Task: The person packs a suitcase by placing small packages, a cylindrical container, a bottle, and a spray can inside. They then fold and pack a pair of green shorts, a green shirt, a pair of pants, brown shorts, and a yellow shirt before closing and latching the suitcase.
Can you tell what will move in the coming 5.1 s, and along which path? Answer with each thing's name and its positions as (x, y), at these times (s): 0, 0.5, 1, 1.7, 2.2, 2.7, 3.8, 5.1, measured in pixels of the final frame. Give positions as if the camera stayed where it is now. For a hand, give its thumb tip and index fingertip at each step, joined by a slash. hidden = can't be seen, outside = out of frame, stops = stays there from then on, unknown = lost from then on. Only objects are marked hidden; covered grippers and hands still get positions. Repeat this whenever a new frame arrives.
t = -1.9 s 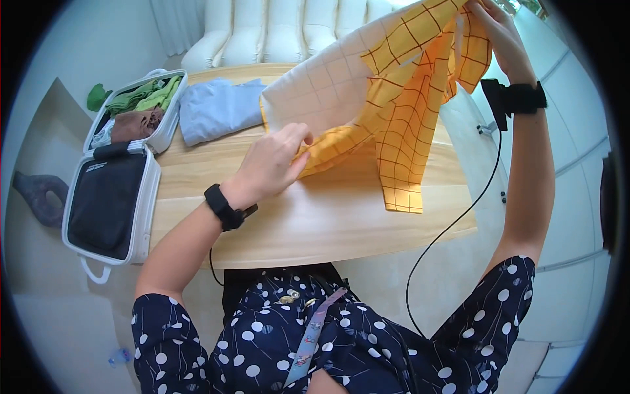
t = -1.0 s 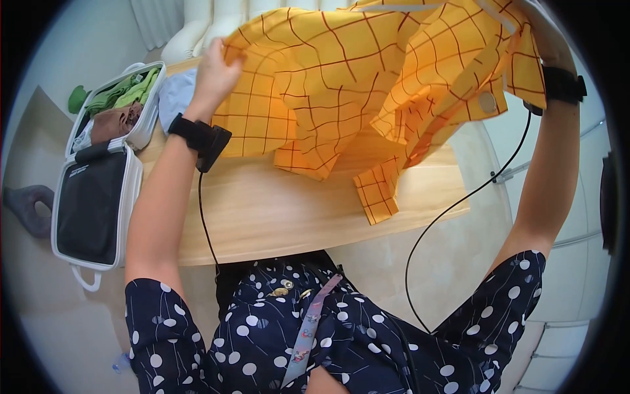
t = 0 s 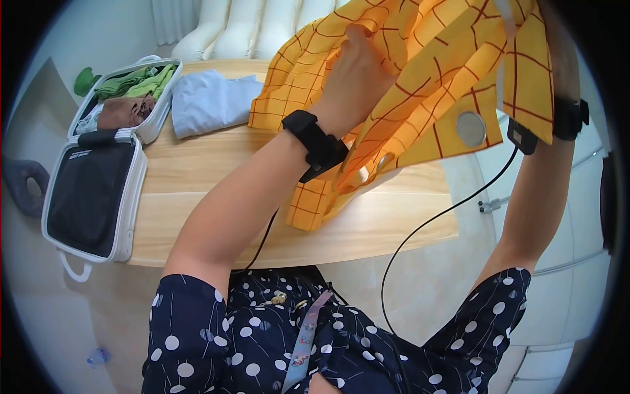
yellow checked shirt: (413, 89) (408, 109) (398, 107) (388, 120) (384, 118) (387, 119) (379, 120) (397, 81)
left hand: (408, 76)/(365, 41) (331, 89)/(326, 73) (339, 99)/(352, 95) (374, 85)/(359, 88) (367, 81)/(354, 79) (380, 86)/(352, 79) (404, 58)/(402, 33) (360, 170)/(367, 151)

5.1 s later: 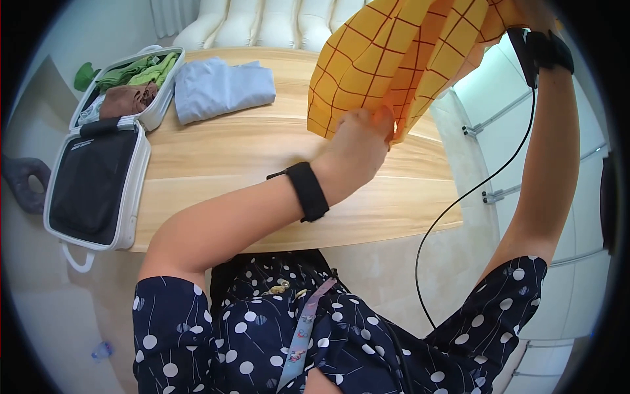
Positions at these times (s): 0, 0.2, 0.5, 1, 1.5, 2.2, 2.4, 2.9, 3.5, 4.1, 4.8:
yellow checked shirt: (404, 59) (401, 65) (399, 64) (412, 64) (412, 68) (389, 68) (382, 82) (380, 77) (383, 74) (422, 113) (394, 35)
left hand: (367, 151)/(374, 132) (341, 142)/(338, 133) (298, 117)/(297, 112) (363, 168)/(368, 154) (342, 155)/(346, 145) (289, 109)/(289, 107) (279, 115)/(282, 121) (209, 79)/(226, 78) unknown

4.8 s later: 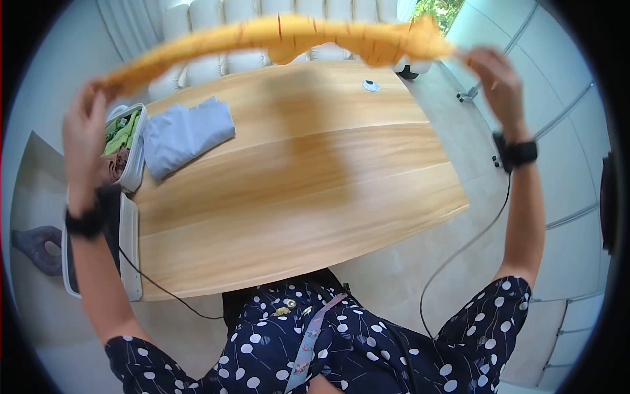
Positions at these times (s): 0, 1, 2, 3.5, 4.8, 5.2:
yellow checked shirt: (310, 37) (311, 163) (322, 139) (302, 138) (265, 175) (247, 179)
left hand: (102, 91)/(108, 82) (185, 239)/(186, 231) (280, 116)/(295, 98) (292, 164)/(285, 163) (230, 169)/(234, 168) (201, 179)/(208, 178)
right hand: (475, 65)/(466, 55) (356, 170)/(354, 139) (356, 173)/(358, 161) (326, 137)/(317, 120) (247, 170)/(246, 161) (260, 142)/(271, 125)

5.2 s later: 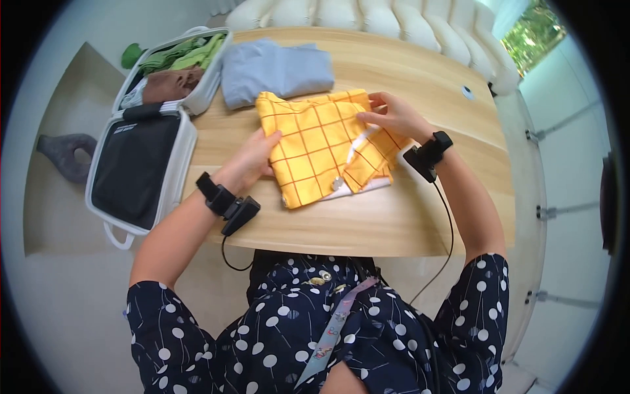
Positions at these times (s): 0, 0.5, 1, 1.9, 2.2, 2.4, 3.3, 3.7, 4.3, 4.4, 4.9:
yellow checked shirt: (327, 146) (317, 130) (293, 138) (286, 182) (286, 182) (286, 182) (286, 182) (286, 182) (281, 177) stops
folded light blue garment: (276, 71) (276, 71) (276, 71) (273, 60) (292, 51) (285, 45) (140, 69) (143, 74) (159, 63) (121, 77) (121, 77)
left hand: (283, 131)/(289, 132) (280, 99)/(295, 71) (244, 109)/(261, 92) (248, 94)/(257, 67) (249, 33)/(252, 23) (231, 11)/(236, 10) (121, 69)/(116, 45) (166, 63)/(154, 58) (158, 55)/(159, 37) (175, 65)/(172, 51) (232, 171)/(227, 166)
right hand: (361, 116)/(372, 101) (337, 66)/(323, 75) (360, 142)/(347, 142) (303, 69)/(289, 64) (332, 32)/(318, 30) (357, 7)/(325, 19) (154, 59)/(160, 56) (169, 57)/(189, 56) (312, 123)/(317, 112) (307, 139)/(316, 124) (303, 152)/(311, 132)

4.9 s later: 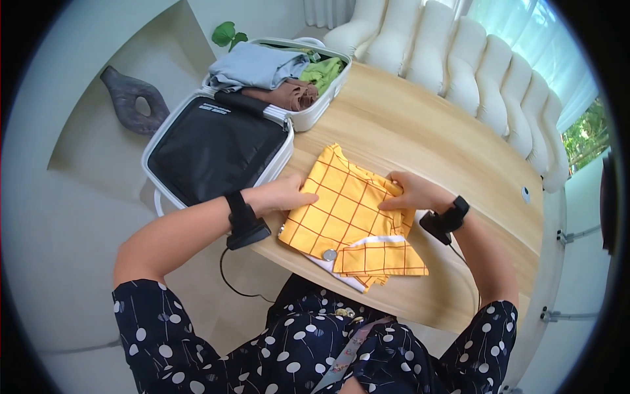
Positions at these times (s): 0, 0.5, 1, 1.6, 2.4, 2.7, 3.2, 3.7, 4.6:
yellow checked shirt: (349, 217) (292, 65) (273, 47) (239, 6) (278, 72) (278, 75) (313, 90) (363, 186) (370, 205)
white hard-shell suitcase: (246, 116) (246, 116) (246, 116) (246, 116) (246, 116) (246, 116) (253, 123) (291, 162) (300, 165)
left hand: (318, 199)/(309, 190) (246, 21)/(247, 18) (228, 25)/(231, 27) outside (273, 64)/(271, 51) (275, 75)/(267, 61) (299, 89)/(302, 68) (371, 183)/(402, 141) (349, 208)/(338, 153)
right hand: (382, 207)/(390, 191) (341, 67)/(335, 69) (302, 22)/(309, 28) (277, 0)/(281, 2) (278, 62)/(291, 35) (291, 87)/(295, 71) (344, 125)/(354, 125) (376, 246)/(385, 235) (349, 181)/(345, 126)

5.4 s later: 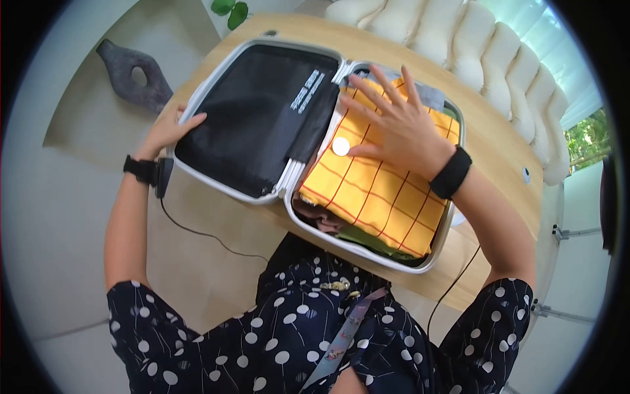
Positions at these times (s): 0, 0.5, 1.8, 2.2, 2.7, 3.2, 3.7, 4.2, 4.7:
yellow checked shirt: (382, 175) hidden (436, 244) (436, 244) hidden hidden hidden hidden hidden
white hard-shell suitcase: (315, 143) (316, 146) (412, 187) (399, 172) (379, 161) (367, 155) (312, 130) (338, 144) (340, 148)
left hand: (202, 116)/(191, 111) (183, 135)/(187, 147) (378, 257)/(429, 237) (383, 249)/(418, 231) (389, 268)/(411, 258) (376, 249)/(382, 235) (209, 153)/(207, 133) (219, 134)/(218, 121) (217, 135)/(218, 122)

